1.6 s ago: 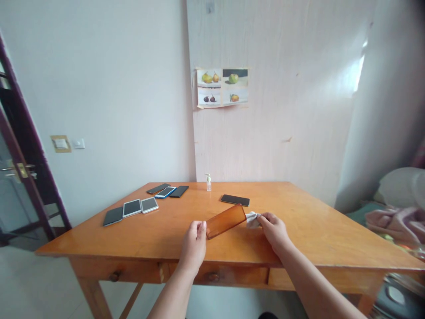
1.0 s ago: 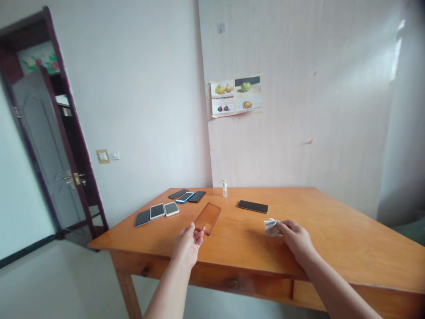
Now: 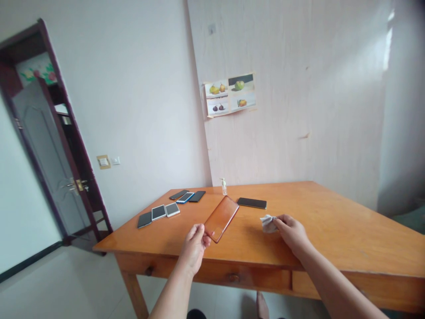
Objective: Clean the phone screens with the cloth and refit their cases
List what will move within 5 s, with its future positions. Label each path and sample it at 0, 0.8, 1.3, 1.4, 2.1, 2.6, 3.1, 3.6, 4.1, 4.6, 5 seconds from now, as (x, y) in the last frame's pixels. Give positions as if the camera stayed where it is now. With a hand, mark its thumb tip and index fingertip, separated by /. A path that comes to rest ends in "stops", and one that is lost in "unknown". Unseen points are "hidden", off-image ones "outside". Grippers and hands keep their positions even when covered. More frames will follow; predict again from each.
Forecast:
translucent amber phone case: (221, 219) (218, 218) (228, 223) (236, 228) (237, 233) (238, 223) (235, 225) (231, 229) (235, 226) stops
crumpled white cleaning cloth: (268, 223) (267, 224) (274, 222) (275, 221) (270, 229) (254, 213) (247, 214) (246, 216) (244, 218) (243, 219) (241, 225)
left hand: (205, 226)/(205, 231) (202, 227)/(202, 232) (215, 234)/(215, 237) (223, 240)/(222, 242) (231, 246)/(226, 229) (236, 238)/(228, 219) stops
right hand: (274, 220)/(273, 224) (274, 222)/(272, 225) (281, 219)/(280, 222) (282, 219)/(281, 222) (270, 233)/(271, 235) (261, 213)/(263, 215) (246, 215)/(246, 214) (235, 221)/(235, 224) (246, 214)/(249, 218) (245, 215)/(246, 218) (246, 223)/(247, 226)

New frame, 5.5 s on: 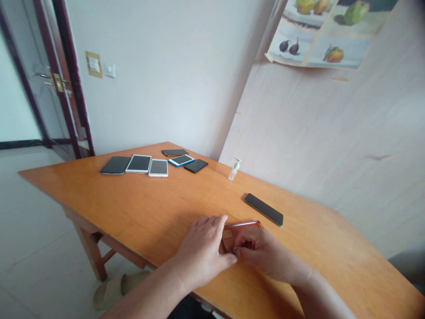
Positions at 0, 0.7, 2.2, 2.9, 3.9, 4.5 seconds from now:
translucent amber phone case: (238, 233) (235, 240) (242, 240) (241, 241) (246, 228) (254, 222)
crumpled white cleaning cloth: (236, 251) (244, 231) hidden hidden (275, 225) (289, 219)
left hand: (231, 259)/(229, 222) (232, 259)/(230, 221) (232, 259)/(229, 218) (232, 259)/(230, 220) (236, 243)/(236, 217) (244, 234)/(242, 217)
right hand: (243, 252)/(242, 256) (244, 232)/(243, 235) (257, 226)/(257, 229) (252, 229)/(251, 231) (262, 225)/(259, 224) (269, 224)/(268, 228)

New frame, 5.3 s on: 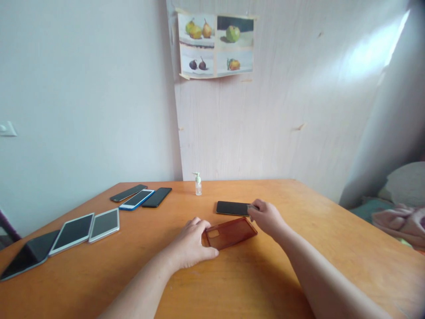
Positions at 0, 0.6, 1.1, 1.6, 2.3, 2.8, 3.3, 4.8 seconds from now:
translucent amber phone case: (230, 233) (223, 242) (223, 242) (224, 242) (222, 242) (228, 247) (222, 246) hidden
crumpled white cleaning cloth: (252, 209) (269, 228) stops
black phone with teal edges: (233, 208) (234, 208) (231, 211) (233, 208) (220, 222) (223, 231) (221, 233) (220, 235)
left hand: (214, 253)/(212, 235) (197, 251)/(204, 227) (201, 251)/(204, 229) (204, 253)/(204, 232) (202, 245)/(200, 233) (197, 242)/(202, 229) (196, 237)/(202, 222) (198, 237)/(204, 227)
right hand: (250, 213)/(250, 218) (246, 217)/(247, 205) (240, 221)/(244, 207) (243, 206)/(247, 212) (243, 219)/(242, 220) (239, 238)/(238, 227) (235, 244)/(233, 227) (233, 249)/(234, 222)

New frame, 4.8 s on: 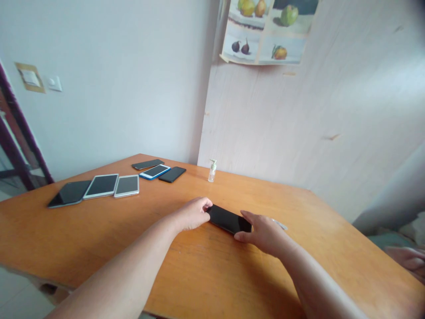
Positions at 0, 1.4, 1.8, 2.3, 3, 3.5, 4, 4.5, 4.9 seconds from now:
black phone with teal edges: (228, 221) (234, 220) (233, 211) (227, 212) (223, 210) (224, 207) (223, 206) (225, 209) (227, 202)
left hand: (207, 217)/(213, 210) (235, 238)/(232, 211) (236, 226)/(229, 199) (236, 209)/(239, 206) (233, 203)/(231, 203) (229, 198)/(227, 196) (220, 198)/(219, 199) (209, 188)/(206, 186) (211, 193)/(211, 194)
right hand: (238, 236)/(242, 213) (244, 224)/(247, 222) (241, 206)/(243, 214) (234, 215)/(238, 220) (231, 221)/(235, 221) (231, 217)/(233, 226) (233, 213)/(234, 222) (244, 204)/(241, 213) (249, 202)/(241, 207)

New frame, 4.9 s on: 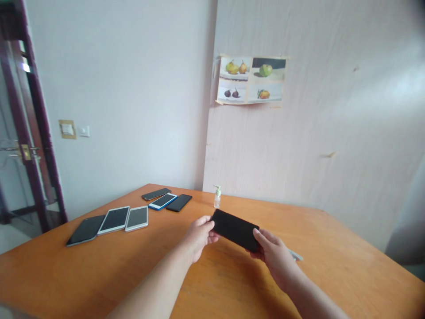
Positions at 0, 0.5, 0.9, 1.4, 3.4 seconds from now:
black phone with teal edges: (234, 230) (232, 235) (252, 216) (296, 214) hidden
left hand: (217, 222)/(218, 222) (220, 225)/(221, 225) (226, 229)/(222, 225) (226, 232)/(223, 227) (228, 238)/(225, 232)
right hand: (256, 229)/(249, 235) (240, 259)/(244, 224) (256, 231)/(269, 212) (298, 223)/(318, 215) unknown

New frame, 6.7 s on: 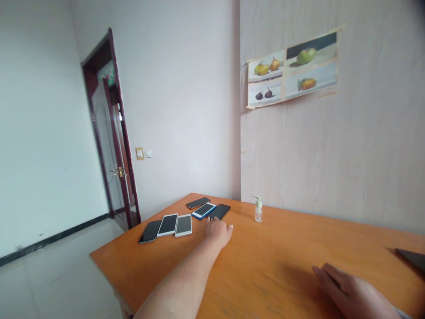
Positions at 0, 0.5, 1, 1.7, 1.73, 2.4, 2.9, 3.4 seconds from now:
black phone in dark case: (220, 212) (221, 212) (237, 229) (279, 274) (281, 275) (278, 278) stops
left hand: (233, 227)/(225, 228) (230, 222)/(218, 215) unknown

